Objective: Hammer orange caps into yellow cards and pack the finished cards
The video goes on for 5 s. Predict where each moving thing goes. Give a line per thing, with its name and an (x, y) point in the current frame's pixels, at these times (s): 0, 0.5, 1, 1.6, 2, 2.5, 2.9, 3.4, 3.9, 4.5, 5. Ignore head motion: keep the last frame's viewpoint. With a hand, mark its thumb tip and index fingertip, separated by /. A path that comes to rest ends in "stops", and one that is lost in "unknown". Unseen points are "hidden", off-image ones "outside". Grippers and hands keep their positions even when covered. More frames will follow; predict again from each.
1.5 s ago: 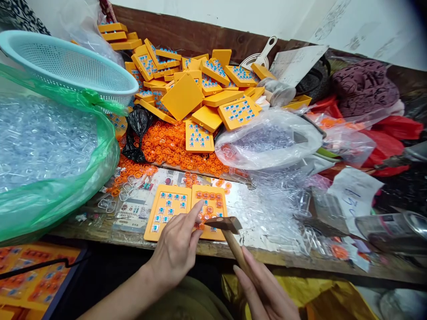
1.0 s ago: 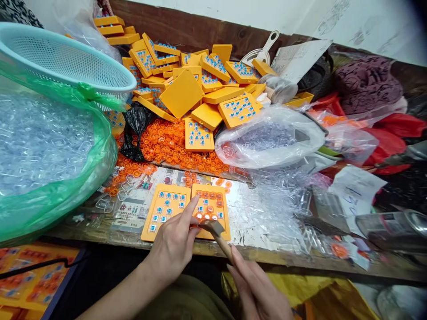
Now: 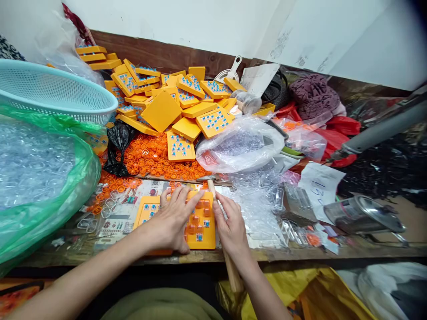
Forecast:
yellow plastic card: (199, 220) (203, 223) (201, 237) (201, 240) (201, 240) (191, 220) (180, 213) (169, 209) (168, 208) (138, 212) (128, 242)
clear plastic strip: hidden hidden hidden (214, 201) (201, 224) (193, 216) (178, 202) (163, 199) hidden hidden hidden
clear plastic strip: hidden hidden hidden hidden hidden hidden hidden (195, 176) (176, 212) (141, 222) hidden
left hand: (183, 244)/(202, 193) (192, 204)/(189, 194) (185, 215)/(192, 209) (188, 218)/(194, 212) (188, 218)/(194, 207) (190, 217)/(188, 202) (178, 197)/(174, 190) (175, 204)/(166, 191) (183, 220)/(164, 205) (151, 223)/(138, 209) (124, 239)/(133, 215)
right hand: (213, 204)/(211, 193) (229, 197)/(222, 185) (248, 192)/(235, 190) (222, 208)/(220, 209) (208, 222)/(205, 216) (191, 218)/(200, 188) (201, 161)/(199, 158) (201, 183)/(196, 174) (186, 211)/(189, 205) (150, 217)/(167, 192) (41, 180)/(49, 182)

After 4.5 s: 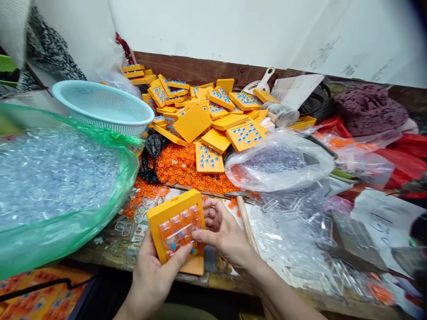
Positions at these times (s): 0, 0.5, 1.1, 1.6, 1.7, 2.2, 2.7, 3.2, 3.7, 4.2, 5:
yellow plastic card: (177, 228) (166, 259) (174, 247) (187, 251) (187, 251) (188, 245) (198, 246) (202, 243) (195, 237) (183, 242) (169, 243)
yellow plastic card: (192, 264) hidden hidden hidden hidden hidden hidden hidden hidden hidden (220, 244)
clear plastic strip: hidden hidden hidden hidden hidden hidden hidden (252, 218) (202, 264) (186, 269) hidden
left hand: (192, 242)/(174, 222) (167, 256)/(167, 227) (161, 231)/(173, 216) (173, 235)/(181, 214) (175, 240)/(180, 213) (177, 248)/(174, 216) (185, 235)/(181, 213) (203, 274)/(189, 212) (209, 271)/(177, 210) (184, 267)/(167, 219) (170, 251)/(169, 217)
right hand: (192, 236)/(204, 209) (94, 183)/(100, 185) (182, 252)/(174, 252) (192, 255)/(177, 257) (194, 254)/(177, 254) (183, 247)/(200, 201) (270, 209)/(255, 200) (266, 223)/(259, 209) (216, 264)/(214, 261) (190, 274)/(212, 246) (232, 255)/(231, 237)

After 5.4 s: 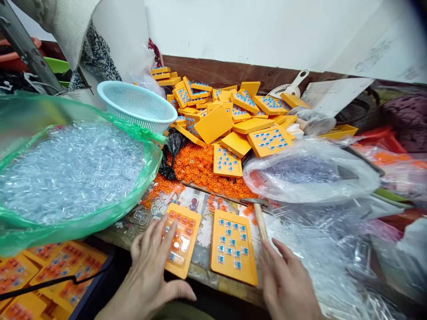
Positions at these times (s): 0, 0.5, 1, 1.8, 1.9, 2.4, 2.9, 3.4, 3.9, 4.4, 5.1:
wooden-handled hammer: (264, 236) (284, 252) (280, 270) (296, 255) (284, 256) (290, 255) (297, 255) (284, 258) (294, 256) (305, 261) (304, 261)
yellow plastic card: (179, 239) (177, 223) stops
small orange cap: hidden hidden hidden hidden hidden hidden hidden hidden hidden (205, 196) (231, 223)
left hand: (189, 274)/(175, 221) (212, 210)/(217, 213) (213, 210)/(212, 216) (223, 223)/(229, 197) (223, 223)/(229, 195) (226, 222)/(231, 194) (225, 224)/(231, 195) (225, 225)/(228, 194) (227, 224)/(226, 193) (209, 203)/(212, 197) (234, 224)/(240, 210)
right hand: (261, 259)/(259, 241) (269, 254)/(275, 231) (260, 294)/(264, 267) (271, 282)/(272, 250) (268, 282)/(265, 249) (272, 284)/(271, 250) (274, 285)/(272, 253) (269, 285)/(261, 251) (272, 283)/(266, 249) (283, 277)/(284, 251) (280, 286)/(279, 254)

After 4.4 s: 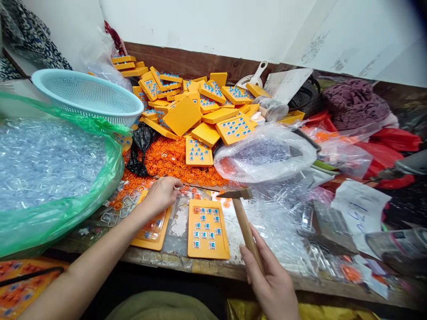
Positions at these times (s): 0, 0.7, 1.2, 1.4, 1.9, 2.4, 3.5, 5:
wooden-handled hammer: (245, 229) (239, 231) (240, 230) (241, 230) (244, 233) (241, 235) (238, 239) (255, 245)
small orange cap: (179, 188) (203, 210) (203, 210) (203, 210) (203, 210) (203, 210) (203, 210) hidden
left hand: (182, 194)/(185, 188) (205, 210)/(209, 196) (196, 195)/(201, 193) (196, 197)/(204, 200) (212, 211)/(213, 218) (210, 213)/(213, 197) (191, 194)/(193, 188) (206, 203)/(213, 187)
right hand: (244, 248)/(246, 226) (241, 256)/(240, 229) (241, 251)/(241, 229) (241, 251)/(244, 229) (245, 253)/(248, 232) (248, 260)/(246, 235) (241, 261)/(238, 237) (255, 262)/(254, 247)

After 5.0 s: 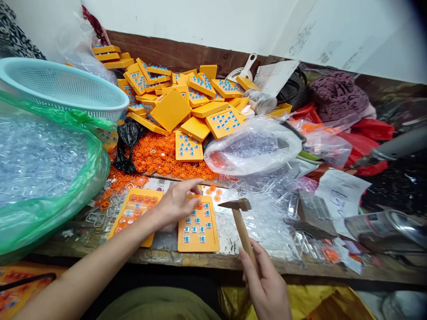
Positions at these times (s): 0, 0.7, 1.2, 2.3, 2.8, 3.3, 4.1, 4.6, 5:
wooden-handled hammer: (244, 236) (240, 231) (237, 225) (248, 227) (246, 228) (248, 242) (237, 241) (238, 238) (235, 238)
left hand: (196, 198)/(203, 182) (207, 207)/(211, 184) (206, 206)/(210, 184) (212, 195)/(214, 192) (212, 212)/(215, 213) (210, 217)/(216, 212) (208, 214)/(215, 206) (210, 214)/(216, 197) (210, 216)/(214, 194)
right hand: (243, 252)/(243, 238) (240, 249)/(239, 224) (239, 245)/(235, 220) (246, 239)/(251, 221) (243, 240)/(248, 222) (247, 261)/(248, 237) (241, 260)/(238, 235) (243, 260)/(241, 234) (240, 259)/(236, 234)

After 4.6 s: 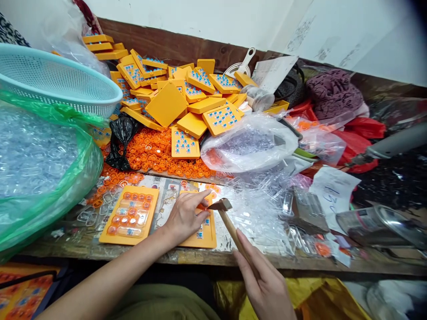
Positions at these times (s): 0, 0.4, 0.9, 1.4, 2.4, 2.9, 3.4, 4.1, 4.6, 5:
wooden-handled hammer: (234, 235) (231, 234) (236, 236) (232, 243) (236, 230) (237, 225) (222, 244) (218, 251) (212, 252) (248, 226)
left hand: (206, 211)/(212, 194) (206, 213)/(210, 191) (181, 184)/(186, 186) (198, 216)/(203, 222) (199, 177)/(198, 176) (171, 209)/(175, 211) (172, 212)/(182, 208) (181, 226)/(192, 212) (182, 227)/(187, 208) (206, 189)/(209, 189)
right hand: (239, 256)/(236, 231) (235, 255)/(232, 230) (237, 256)/(236, 233) (234, 264)/(233, 242) (231, 242)/(239, 224) (233, 239)/(238, 222) (226, 267)/(223, 243) (222, 273)/(222, 250) (222, 274)/(216, 250) (240, 239)/(250, 223)

